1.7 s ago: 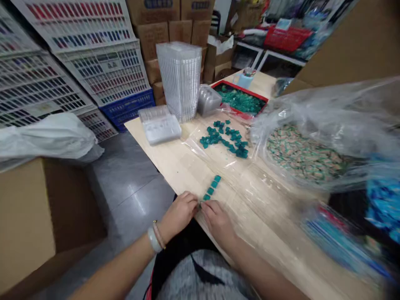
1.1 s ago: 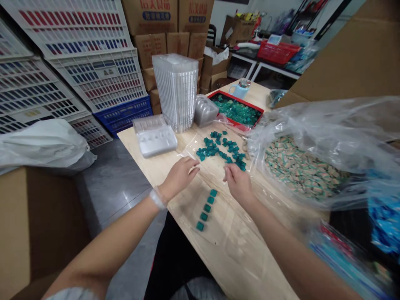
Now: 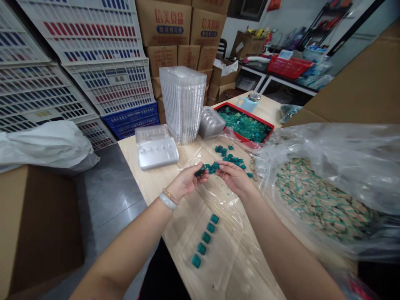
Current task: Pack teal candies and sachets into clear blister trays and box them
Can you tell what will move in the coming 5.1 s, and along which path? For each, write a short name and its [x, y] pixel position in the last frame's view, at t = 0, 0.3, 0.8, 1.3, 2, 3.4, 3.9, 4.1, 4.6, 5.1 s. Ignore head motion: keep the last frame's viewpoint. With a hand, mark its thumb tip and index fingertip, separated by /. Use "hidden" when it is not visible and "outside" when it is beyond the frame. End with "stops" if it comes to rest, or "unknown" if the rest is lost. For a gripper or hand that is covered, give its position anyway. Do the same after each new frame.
teal square candy: hidden hidden [185, 193] [186, 194] [181, 193] [173, 194] stops
teal square candy: hidden hidden hidden hidden hidden [160, 205] [170, 211] [169, 216] [165, 232] [171, 209]
left hand: [202, 164]/[206, 168] [178, 186]/[180, 187] [176, 204]/[183, 197] [187, 195]/[187, 199] [173, 203]/[176, 194] [163, 211]/[167, 198] [169, 210]/[177, 202] [172, 223]/[180, 219] [169, 233]/[171, 222] [162, 219]/[171, 210]
right hand: [219, 166]/[218, 163] [209, 183]/[207, 180] [189, 192]/[185, 191] [190, 195]/[189, 191] [184, 195]/[184, 196] [176, 202]/[178, 200] [174, 215]/[172, 213] [175, 224]/[172, 226] [170, 239]/[164, 229] [176, 214]/[171, 208]

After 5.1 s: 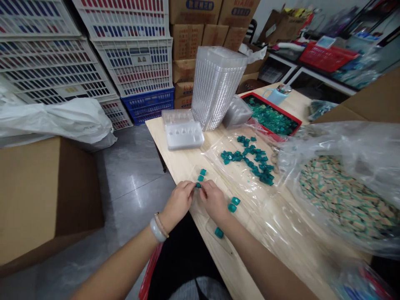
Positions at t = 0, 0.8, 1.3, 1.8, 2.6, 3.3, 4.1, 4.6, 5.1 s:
teal square candy: [198, 185] [215, 181] stops
teal square candy: hidden hidden [214, 177] hidden hidden hidden hidden [202, 182] [202, 182]
teal square candy: hidden hidden hidden hidden hidden [199, 202] [198, 193] [198, 187] [198, 187]
left hand: [191, 191]/[199, 185] [210, 185]/[213, 180] [206, 192]/[209, 181] [205, 193]/[209, 187] [209, 199]/[209, 196] [195, 213]/[193, 187] [217, 213]/[220, 191] [240, 246]/[251, 223] [235, 222]/[242, 210]
right hand: [203, 190]/[198, 184] [229, 163]/[227, 162] [216, 181]/[217, 178] [239, 160]/[236, 158] [239, 164]/[235, 158] [205, 204]/[194, 199] [227, 191]/[217, 185] [288, 267]/[282, 251] [256, 264]/[251, 247]

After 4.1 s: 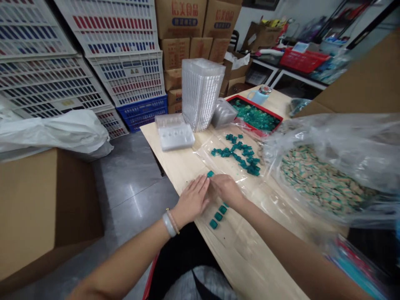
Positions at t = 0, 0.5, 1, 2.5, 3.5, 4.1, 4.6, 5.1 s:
left hand: [208, 201]/[209, 181] [228, 226]/[237, 206] [224, 207]/[230, 196] [251, 171]/[244, 173] [246, 198]/[243, 194] [250, 202]/[249, 197] [237, 228]/[243, 207] [247, 225]/[255, 224]
right hand: [217, 182]/[208, 178] [271, 241]/[266, 228] [243, 242]/[240, 228] [247, 177]/[243, 168] [247, 208]/[245, 205] [261, 214]/[255, 208] [247, 224]/[239, 217] [251, 228]/[243, 225]

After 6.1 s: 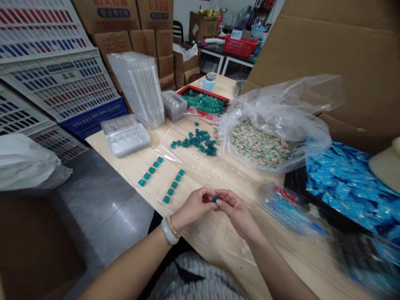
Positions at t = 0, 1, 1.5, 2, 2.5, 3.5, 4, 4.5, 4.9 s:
teal square candy: [215, 199] [204, 197] stops
teal square candy: hidden [204, 210] [201, 208] [199, 202] stops
teal square candy: hidden hidden hidden hidden hidden [209, 215] [202, 210] [201, 212] [197, 213]
left hand: [218, 207]/[216, 199] [198, 203]/[198, 212] [195, 198]/[194, 200] [198, 132]/[201, 131] unknown
right hand: [218, 201]/[217, 194] [206, 213]/[203, 209] [209, 212]/[203, 201] [204, 130]/[199, 130] [211, 130]/[208, 133] [206, 218]/[209, 206] [205, 212]/[201, 207] [204, 215]/[199, 213] [202, 219]/[197, 212]

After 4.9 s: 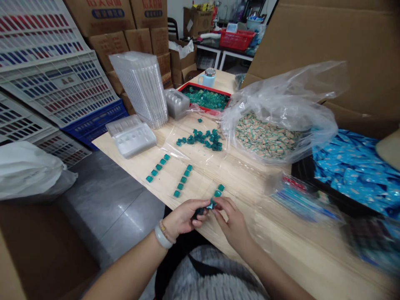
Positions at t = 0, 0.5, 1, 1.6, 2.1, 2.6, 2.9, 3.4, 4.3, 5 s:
teal square candy: [211, 205] [214, 208] [204, 202] [212, 203] [211, 207] [210, 206] [204, 202] stops
teal square candy: hidden hidden hidden hidden hidden hidden [188, 199] [193, 202] [202, 206] [202, 206]
left hand: [211, 202]/[210, 207] [209, 198]/[207, 206] [203, 206]/[205, 199] [212, 204]/[211, 198] [211, 205]/[213, 203] [205, 206]/[203, 203] [194, 202]/[193, 195] [244, 198]/[243, 196] [252, 228]/[254, 225] [210, 133]/[212, 132]

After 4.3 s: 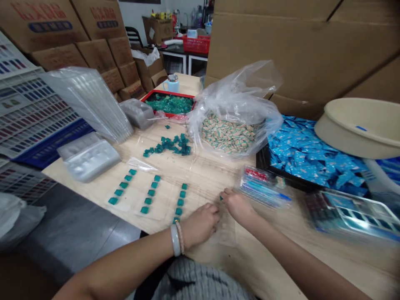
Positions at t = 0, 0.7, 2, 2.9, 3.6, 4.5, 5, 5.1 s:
teal square candy: [221, 197] [211, 194] stops
teal square candy: hidden hidden hidden [212, 200] [212, 200] [218, 206] [213, 203] [214, 202]
left hand: [218, 232]/[221, 228] [176, 141]/[178, 139] [190, 170]/[192, 166] [212, 200]/[213, 195] [209, 204]/[209, 197] [217, 205]/[217, 209] [209, 212]/[211, 211] [209, 213]/[211, 212]
right hand: [225, 200]/[222, 202] [187, 142]/[184, 142] [192, 174]/[189, 172] [229, 207]/[222, 201] [210, 206]/[213, 200] [221, 211]/[217, 206] [219, 204]/[214, 207] [219, 202]/[213, 203]

